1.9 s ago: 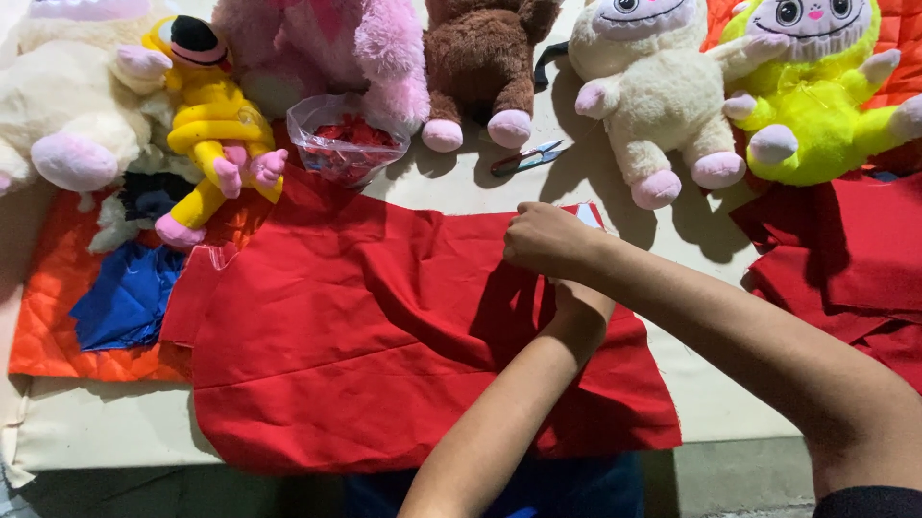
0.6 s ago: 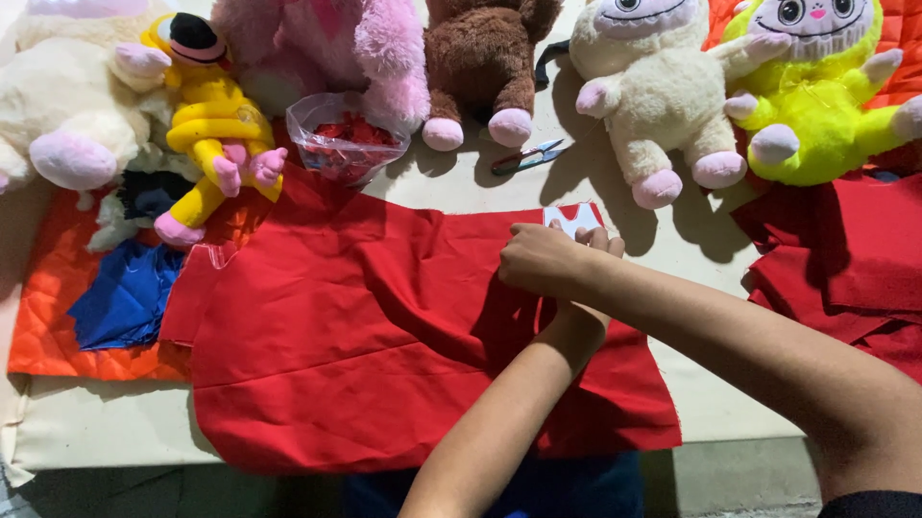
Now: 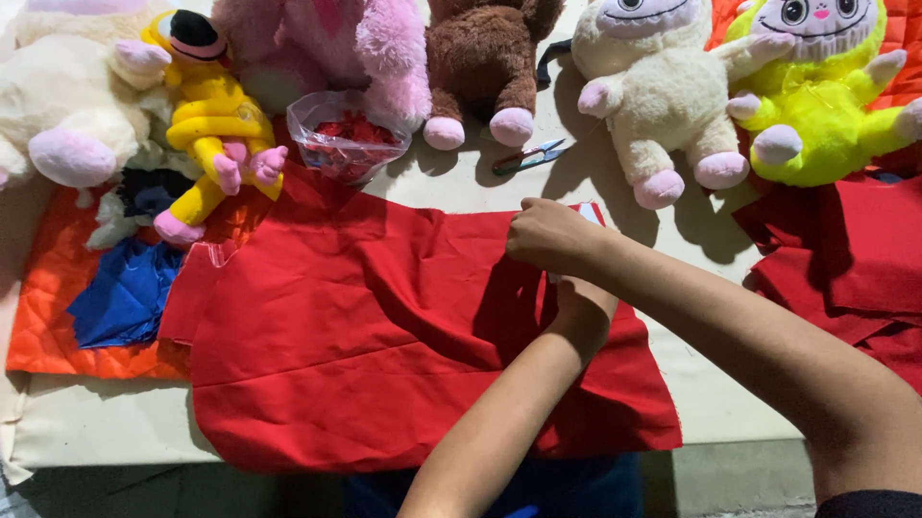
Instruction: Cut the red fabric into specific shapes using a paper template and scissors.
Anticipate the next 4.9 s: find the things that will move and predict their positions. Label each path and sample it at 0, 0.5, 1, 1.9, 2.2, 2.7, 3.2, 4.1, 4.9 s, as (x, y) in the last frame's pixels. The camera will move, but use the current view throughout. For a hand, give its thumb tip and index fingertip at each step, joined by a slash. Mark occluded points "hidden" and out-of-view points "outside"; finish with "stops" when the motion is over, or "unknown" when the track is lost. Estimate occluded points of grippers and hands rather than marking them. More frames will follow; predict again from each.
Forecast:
white paper template: (588, 217) (577, 223) (581, 232) (513, 244) stops
yellow tailor's chalk: hidden hidden (556, 188) (603, 182) (604, 182) (601, 184) (600, 184) (594, 187) (581, 195)
left hand: (601, 265)/(600, 254) (599, 263)/(599, 251) (599, 269)/(606, 248) (525, 277)/(521, 254) (534, 283)/(529, 251) (533, 281)/(533, 248) stops
right hand: (526, 242)/(534, 256) (524, 266)/(556, 246) (558, 176)/(568, 185) (602, 191)/(602, 184) (600, 191)/(601, 185) (599, 191)/(599, 186) (598, 193)/(600, 186) (595, 195)/(596, 188) (587, 200)/(590, 190)

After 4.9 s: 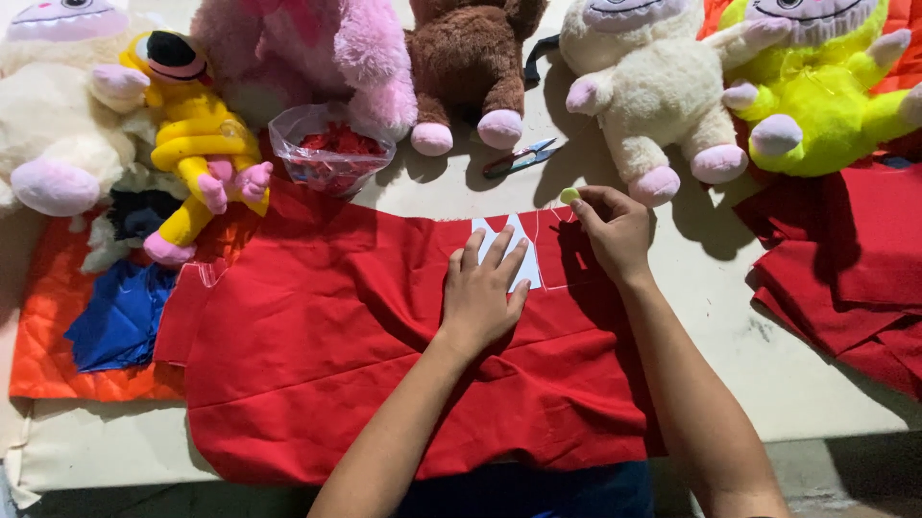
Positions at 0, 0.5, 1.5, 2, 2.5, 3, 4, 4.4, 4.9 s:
yellow tailor's chalk: (569, 196) (567, 196) (539, 237) (534, 236) (523, 208) (544, 198) hidden hidden hidden
left hand: (525, 283)/(526, 245) (525, 283)/(525, 246) (528, 283)/(528, 247) (525, 286)/(530, 248) (519, 300)/(518, 265) (525, 291)/(524, 245) (529, 292)/(511, 276) (529, 300)/(508, 273) (525, 290)/(524, 245)
right hand: (576, 201)/(578, 190) (576, 201)/(577, 192) (545, 243)/(540, 229) (539, 239)/(537, 231) (527, 211)/(526, 205) (551, 200)/(548, 196) (521, 205)/(515, 211) (519, 212)/(519, 219) (512, 211)/(519, 225)

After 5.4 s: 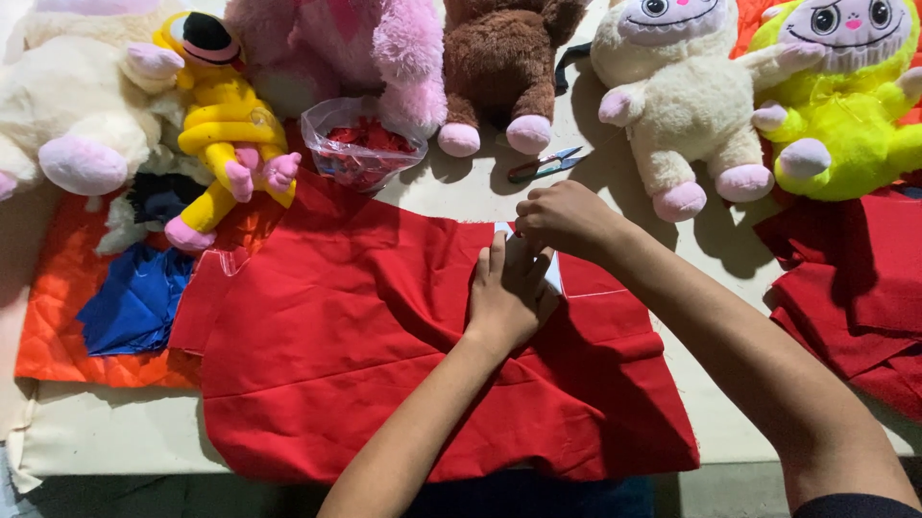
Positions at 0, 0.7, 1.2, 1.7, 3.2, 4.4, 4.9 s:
yellow tailor's chalk: hidden (517, 237) (524, 229) hidden hidden (515, 212) (526, 214)
right hand: (532, 226)/(535, 233) (529, 229)/(529, 235) (532, 224)/(535, 230) (529, 222)/(525, 230) (524, 226)/(531, 224) (523, 218)/(524, 220) (528, 220)/(524, 212)

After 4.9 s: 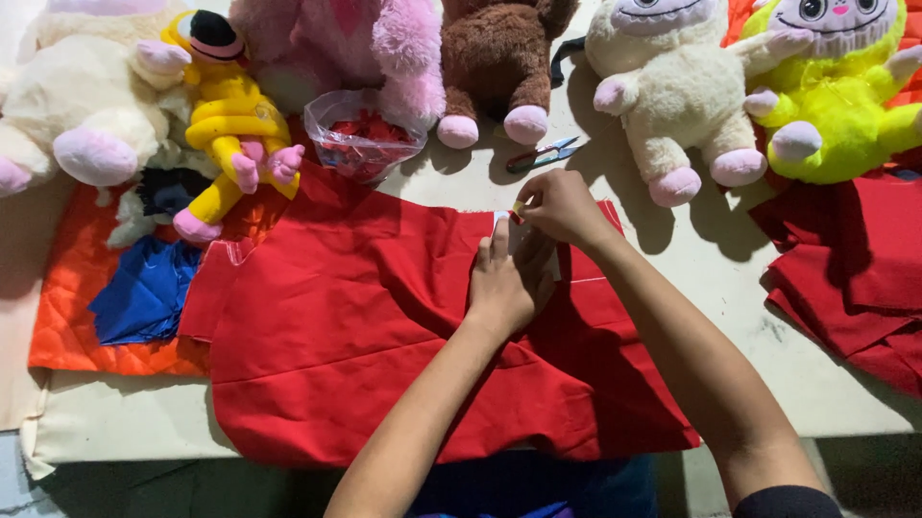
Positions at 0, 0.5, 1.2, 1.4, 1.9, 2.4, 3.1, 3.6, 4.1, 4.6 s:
white paper template: (526, 248) (526, 245) (545, 250) stops
yellow tailor's chalk: (519, 209) (526, 183) (584, 276) (581, 273) (577, 279) (585, 271) (579, 257) hidden hidden hidden
right hand: (520, 214)/(517, 207) (526, 185)/(527, 176) (592, 278)/(589, 271) (591, 274)/(589, 268) (585, 280)/(580, 278) (598, 269)/(592, 268) (588, 254)/(585, 242) (582, 256)/(576, 250) (582, 252)/(577, 244) (576, 239)/(570, 233)

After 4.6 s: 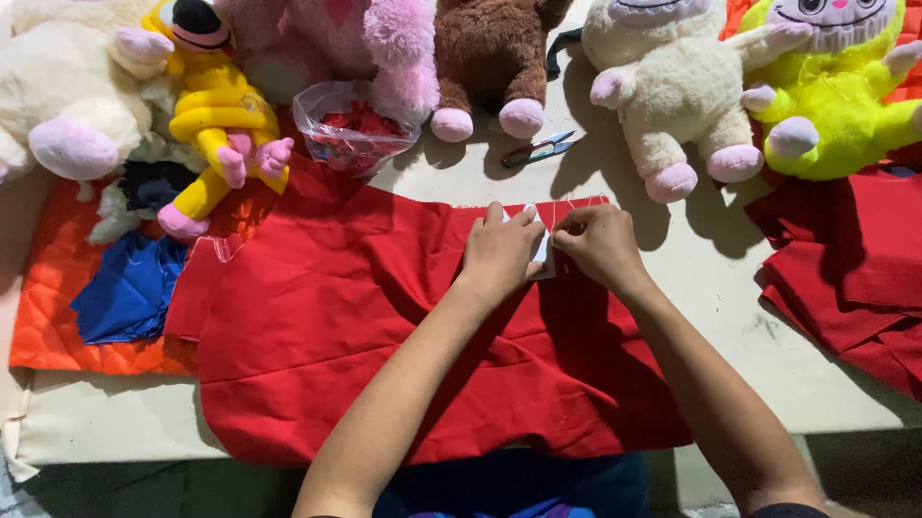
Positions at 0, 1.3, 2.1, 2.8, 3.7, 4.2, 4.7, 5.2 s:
yellow tailor's chalk: hidden hidden (565, 273) (554, 272) (538, 276) (528, 278) (541, 272) (556, 265)
right hand: (559, 234)/(554, 228) (567, 270)/(558, 263) (577, 276)/(564, 266) (570, 277)/(562, 274) (550, 276)/(546, 276) (541, 276)/(538, 277) (527, 280)/(522, 281) (567, 268)/(564, 266)

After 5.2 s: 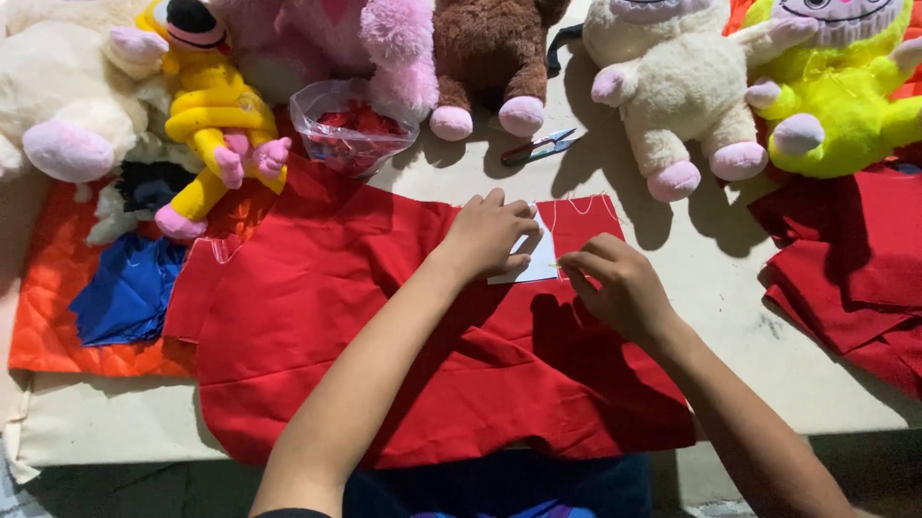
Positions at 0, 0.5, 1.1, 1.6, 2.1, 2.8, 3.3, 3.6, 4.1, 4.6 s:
white paper template: (527, 252) (526, 250) (525, 248) (526, 244) (530, 245) (526, 246) (513, 235) (511, 239) (512, 248) (512, 252)
yellow tailor's chalk: (556, 263) (532, 279) (513, 282) hidden hidden (607, 206) (574, 200) (499, 215) hidden hidden
left hand: (528, 260)/(534, 233) (521, 273)/(531, 243) (518, 265)/(531, 240) (513, 260)/(529, 241) (511, 254)/(532, 240) (516, 251)/(524, 245) (528, 259)/(533, 238) (537, 269)/(532, 243) (528, 290)/(525, 303) (528, 294)/(521, 308)
right hand: (568, 266)/(565, 264) (547, 279)/(542, 279) (522, 283)/(519, 276) (503, 289)/(502, 279) (493, 293)/(497, 283) (613, 209)/(624, 184) (582, 205)/(581, 179) (506, 212)/(497, 212) (490, 229)/(484, 236) (494, 229)/(490, 241)

